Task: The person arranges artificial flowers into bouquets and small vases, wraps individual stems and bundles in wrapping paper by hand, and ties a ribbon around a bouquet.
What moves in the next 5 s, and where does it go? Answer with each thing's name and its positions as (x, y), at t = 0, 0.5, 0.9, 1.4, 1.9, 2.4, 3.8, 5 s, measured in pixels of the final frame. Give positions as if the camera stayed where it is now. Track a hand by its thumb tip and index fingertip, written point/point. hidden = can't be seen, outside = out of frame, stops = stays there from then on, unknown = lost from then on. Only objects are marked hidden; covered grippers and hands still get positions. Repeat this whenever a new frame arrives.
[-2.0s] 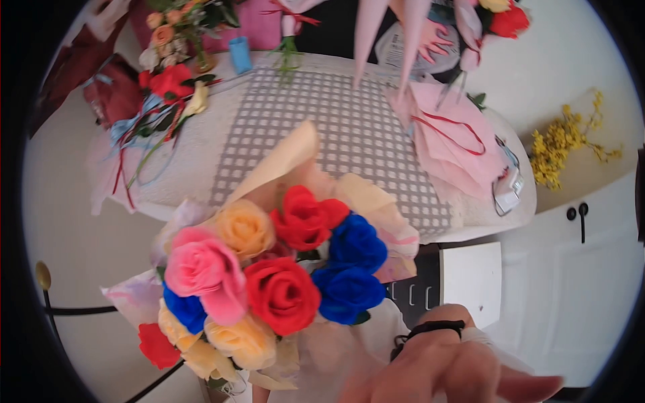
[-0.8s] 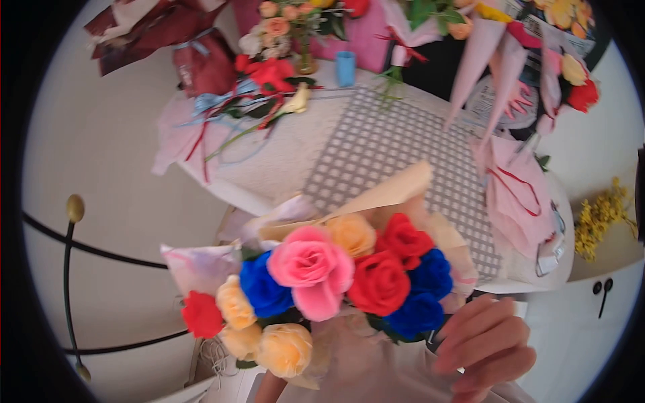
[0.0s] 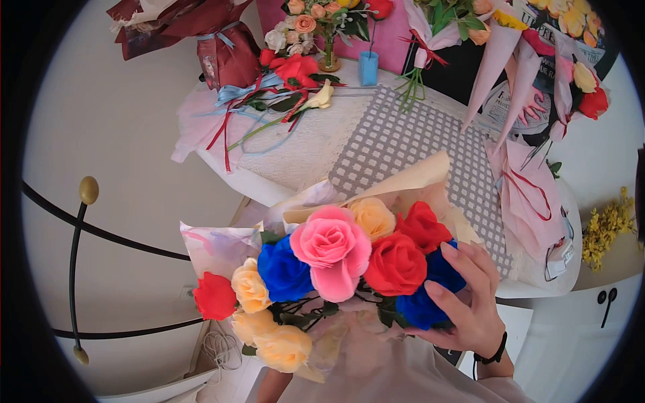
wrapped multicolor rose bouquet: (328, 270) (318, 295) (351, 274) (495, 236) (584, 187) (633, 196) (604, 168) (607, 172)
left hand: (416, 299)/(407, 295) (414, 282)/(407, 274) (483, 276)/(484, 264) (532, 273)/(539, 260) (543, 248)/(550, 235) (585, 237)/(590, 222) (581, 195)/(581, 177) (477, 185)/(478, 178)
right hand: (407, 327)/(420, 287) (390, 352)/(417, 289) outside/(521, 328) (522, 341)/(545, 304) (534, 347)/(545, 324) (603, 277)/(613, 258) (581, 216)/(581, 208) (587, 266)/(597, 255)

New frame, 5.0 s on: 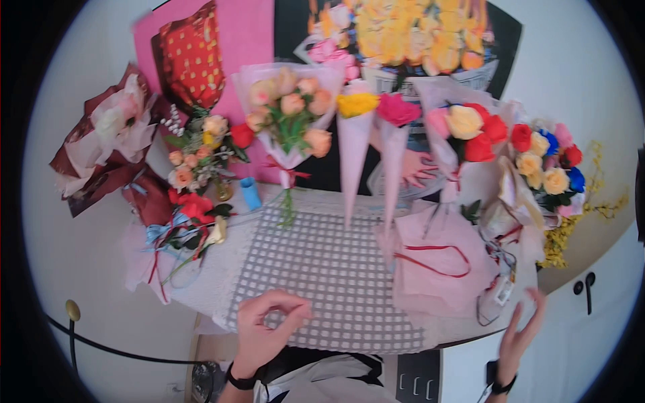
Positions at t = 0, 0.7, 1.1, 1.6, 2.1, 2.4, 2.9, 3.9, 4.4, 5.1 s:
bunch of peach roses with yellow tulip: (197, 151) (197, 151) (197, 151) (197, 151) (197, 151) (197, 151) (197, 151) (197, 149) (261, 250) (353, 283)
left hand: (312, 312)/(311, 307) (258, 290)/(249, 303) (260, 291)/(247, 306) (251, 292)/(242, 311) (240, 296)/(242, 311) (228, 311)/(243, 316) (206, 263)/(216, 272) (224, 181)/(221, 180) (263, 316)/(263, 308) (322, 328)/(320, 305)
right hand: (518, 307)/(529, 292) (437, 316)/(436, 328) (437, 315)/(437, 330) (435, 315)/(435, 330) (435, 317)/(434, 331) (435, 316)/(436, 331) (433, 317)/(435, 330) (432, 318)/(434, 330) (404, 333)/(410, 340) (323, 340)/(326, 338)

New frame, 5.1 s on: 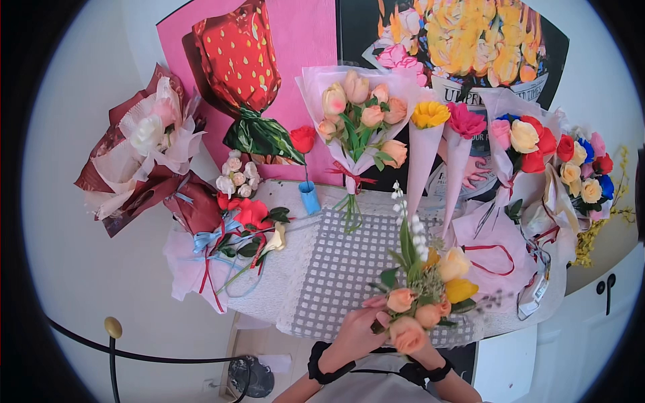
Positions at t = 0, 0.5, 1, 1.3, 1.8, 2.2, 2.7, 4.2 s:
bunch of peach roses with yellow tulip: (425, 287) (426, 292) (426, 284) (435, 275) (448, 269) (510, 244) (491, 262) (468, 314)
small amber glass vase: hidden hidden hidden hidden hidden (334, 298) (322, 288) (325, 287)
gray berry sprig: (486, 299) (484, 306) (489, 314) (500, 310) (513, 296) (554, 286) (537, 297) (528, 326)
left hand: (391, 329)/(389, 308) (390, 332)/(391, 315) (391, 331)/(389, 319) (394, 327)/(391, 318) (398, 337)/(392, 339) (351, 297)/(343, 305) (339, 287)/(333, 278) outside
right hand: (387, 338)/(389, 336) (384, 318)/(382, 312) (384, 317)/(379, 323) (391, 309)/(385, 320) (396, 298)/(402, 323) (483, 251)/(473, 289) (460, 277)/(456, 301) (444, 323)/(446, 342)

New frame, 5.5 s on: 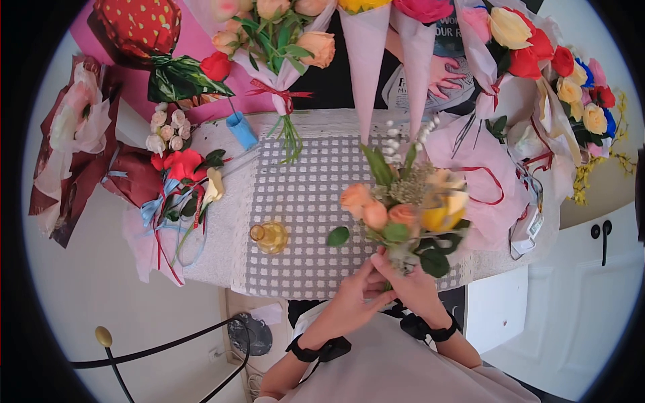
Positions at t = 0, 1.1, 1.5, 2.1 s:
bunch of peach roses with yellow tulip: (405, 212) (379, 204) (382, 205) (365, 204)
gray berry sprig: hidden (440, 199) (493, 203) (468, 201)
left hand: (396, 295)/(393, 264) (374, 269)/(357, 264) (374, 265)/(356, 250) (357, 255)/(343, 248)
right hand: (378, 259)/(379, 261) (436, 260)/(425, 261) (466, 246)/(457, 247) (436, 246)/(446, 247)

